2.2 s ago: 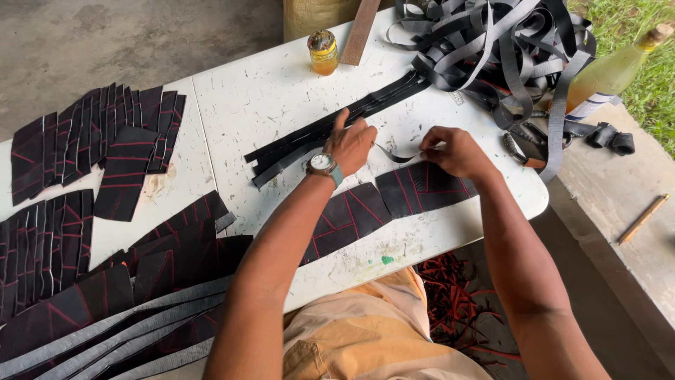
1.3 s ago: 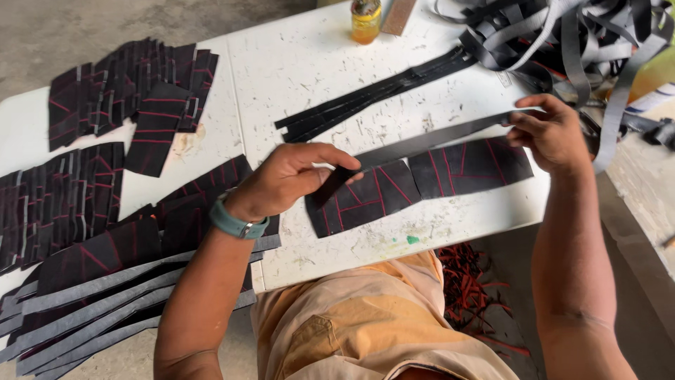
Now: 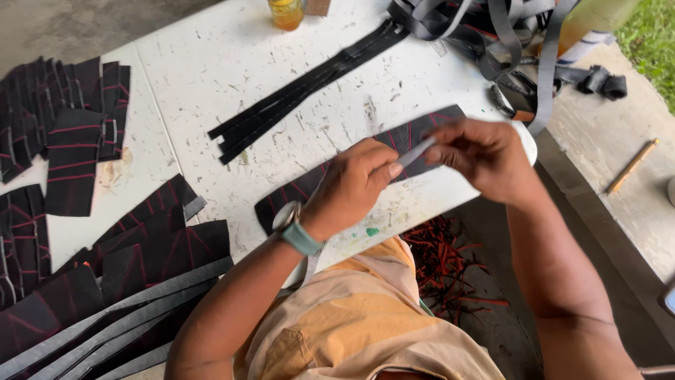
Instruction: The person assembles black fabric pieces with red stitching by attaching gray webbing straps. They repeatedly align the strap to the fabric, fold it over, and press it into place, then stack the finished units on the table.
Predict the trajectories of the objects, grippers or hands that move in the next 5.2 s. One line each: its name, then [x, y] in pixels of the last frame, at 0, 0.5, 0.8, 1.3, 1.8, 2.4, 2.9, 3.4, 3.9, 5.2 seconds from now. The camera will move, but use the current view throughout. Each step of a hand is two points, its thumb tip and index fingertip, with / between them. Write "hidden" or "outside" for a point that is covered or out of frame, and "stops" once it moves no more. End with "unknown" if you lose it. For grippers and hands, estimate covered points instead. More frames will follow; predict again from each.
gray webbing strap: [406, 160] [404, 175] [409, 173] [406, 170] [404, 174] [404, 170] [403, 172] [404, 173] [405, 174] [398, 173]
left hand: [398, 164]/[398, 157] [440, 145]/[436, 148] [431, 151]/[425, 143] [426, 152]/[422, 149] [427, 154]/[418, 151] [423, 154]/[416, 152] [422, 157]/[415, 152] [422, 158]/[415, 152] [421, 160]/[414, 153] [393, 177]/[386, 175]
right hand: [434, 156]/[431, 144] [472, 127]/[471, 119] [477, 129]/[478, 116] [469, 132]/[468, 114] [475, 131]/[473, 124] [476, 132]/[489, 115] [475, 133]/[490, 115] [477, 133]/[492, 115] [495, 150]/[475, 135] [489, 169]/[460, 151]

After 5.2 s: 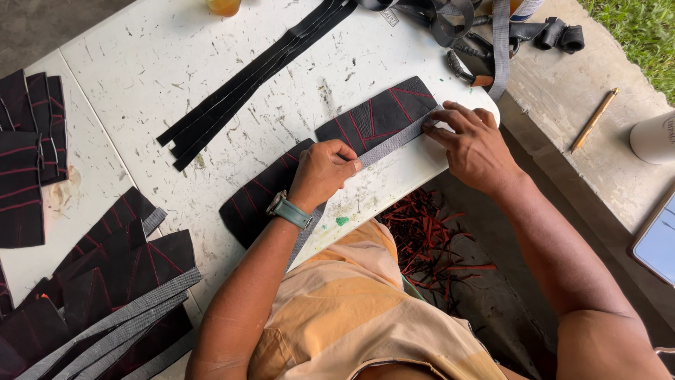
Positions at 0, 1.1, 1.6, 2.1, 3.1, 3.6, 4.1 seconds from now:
gray webbing strap: [365, 159] [357, 161] [354, 163] [343, 166] [338, 169] [342, 166] [347, 165]
left hand: [360, 164]/[353, 162] [352, 163]/[343, 164] [346, 165]/[337, 163] [329, 167]/[322, 165] [330, 171]/[320, 166] [338, 169]/[326, 156] [345, 169]/[329, 157]
right hand: [455, 145]/[424, 129] [439, 161]/[400, 141] [422, 167]/[391, 146] [420, 172]/[381, 153] [384, 182]/[353, 165] [375, 188]/[343, 170] [407, 170]/[374, 153]

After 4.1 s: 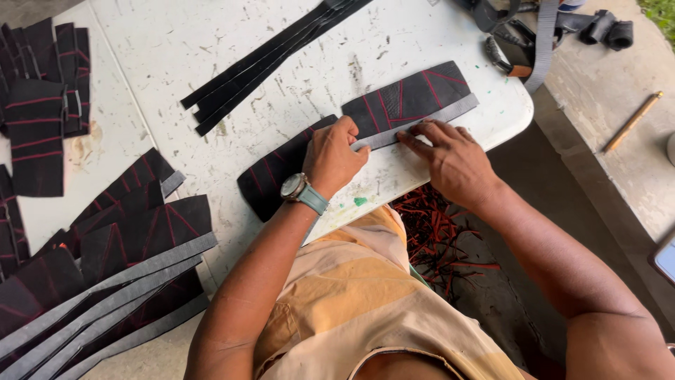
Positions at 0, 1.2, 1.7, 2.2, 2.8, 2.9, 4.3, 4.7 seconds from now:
gray webbing strap: [371, 142] [339, 153] [335, 158] [329, 155] [326, 150] [327, 149] [332, 149] [347, 145]
black red-stitched fabric panel: [408, 102] [411, 117] [408, 117] [404, 118] [405, 118] [406, 119] [412, 123] [409, 116]
black red-stitched fabric panel: [287, 167] [287, 167] [287, 167] [287, 167] [287, 167] [287, 167] [264, 139] [268, 140]
left hand: [369, 147]/[354, 133] [328, 153]/[323, 139] [316, 163]/[303, 150] [309, 156]/[295, 147] [307, 152]/[291, 146] [307, 152]/[292, 146] [311, 155]/[296, 143] [315, 156]/[300, 141]
right hand: [433, 153]/[401, 132] [348, 153]/[350, 149] [345, 154]/[351, 148] [337, 152]/[344, 147] [337, 149]/[348, 139] [339, 148]/[351, 137] [348, 151]/[356, 135] [336, 158]/[361, 138]

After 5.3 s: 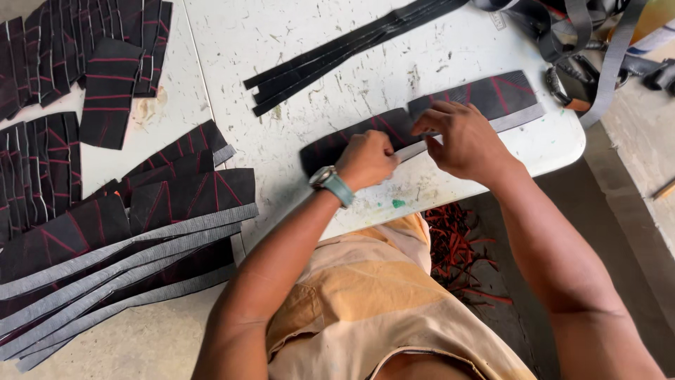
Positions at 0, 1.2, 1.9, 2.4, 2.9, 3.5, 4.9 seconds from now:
gray webbing strap: [416, 149] [427, 142] [425, 144] [424, 143] [423, 147] [423, 146] [422, 138]
black red-stitched fabric panel: [356, 140] [370, 140] [368, 140] [363, 142] [363, 147] [364, 148] [369, 131]
left hand: [395, 155]/[387, 156] [354, 172]/[343, 170] [354, 173]/[342, 172] [319, 186]/[315, 183] [317, 188]/[313, 186] [323, 197]/[312, 185] [345, 164]/[346, 158]
right hand: [428, 144]/[417, 132] [417, 183]/[396, 158] [394, 191]/[369, 168] [385, 190]/[357, 171] [372, 202]/[345, 182] [361, 205]/[328, 187] [454, 173]/[431, 139]

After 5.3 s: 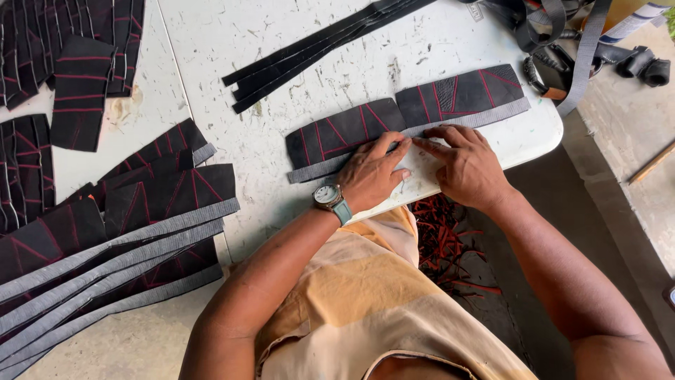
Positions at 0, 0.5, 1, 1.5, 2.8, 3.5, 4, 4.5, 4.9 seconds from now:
gray webbing strap: [407, 133] [403, 135] [397, 136] [396, 142] [137, 248] [90, 258] stops
black red-stitched fabric panel: [461, 98] [457, 98] [454, 95] [453, 103] [227, 191] [181, 211] stops
black red-stitched fabric panel: [346, 135] [342, 132] [337, 133] [332, 138] [66, 235] [47, 241] stops
black red-stitched fabric panel: [81, 93] [81, 93] [81, 93] [81, 93] [81, 93] [53, 79] [228, 156] [217, 229] [310, 184]
black red-stitched fabric panel: hidden hidden hidden hidden hidden hidden [217, 105] [203, 84] [119, 19]
left hand: [408, 173]/[410, 139] [363, 176]/[364, 154] [306, 198]/[300, 172] [295, 182]/[284, 173] [25, 268]/outside [56, 127]/[51, 119] [215, 189]/[212, 178] [242, 98]/[194, 60] [153, 30]/[139, 4]
right hand: [443, 170]/[417, 139] [447, 169]/[422, 136] [484, 140]/[481, 117] [515, 119]/[525, 116] [309, 195]/[307, 167] [315, 186]/[308, 162] [245, 174]/[209, 139] [237, 207]/[199, 205] [339, 181]/[305, 169]

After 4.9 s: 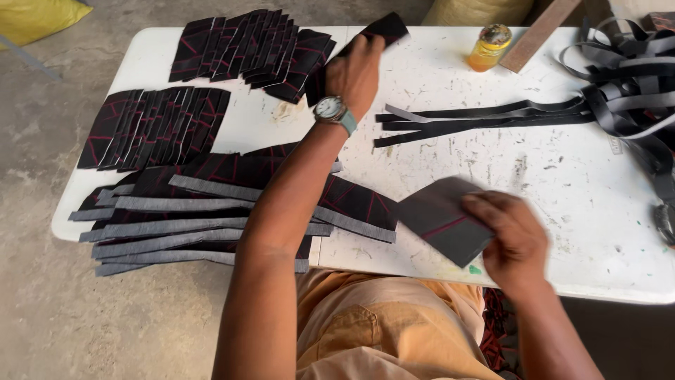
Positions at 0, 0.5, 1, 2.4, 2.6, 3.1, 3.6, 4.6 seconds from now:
black red-stitched fabric panel: [448, 218] [468, 221] [467, 221] [569, 202] [556, 196] [605, 175] [600, 233] [578, 238]
black red-stitched fabric panel: [359, 55] [365, 93] stops
black red-stitched fabric panel: [209, 119] [222, 102] [241, 93] [470, 206] [504, 185] [491, 188] [458, 212] [463, 201]
left hand: [373, 69]/[375, 51] [234, 126]/[224, 122] [224, 106]/[218, 96] [466, 235]/[467, 218] [468, 185]/[477, 179] [459, 207]/[474, 188] [448, 259]/[467, 231] [488, 238]/[489, 231]
right hand: [481, 226]/[463, 204] [478, 264]/[463, 231] [473, 261]/[461, 230] [586, 261]/[596, 220] [536, 209]/[574, 170] [626, 206]/[613, 185] [540, 238]/[547, 212] [520, 250]/[521, 237]

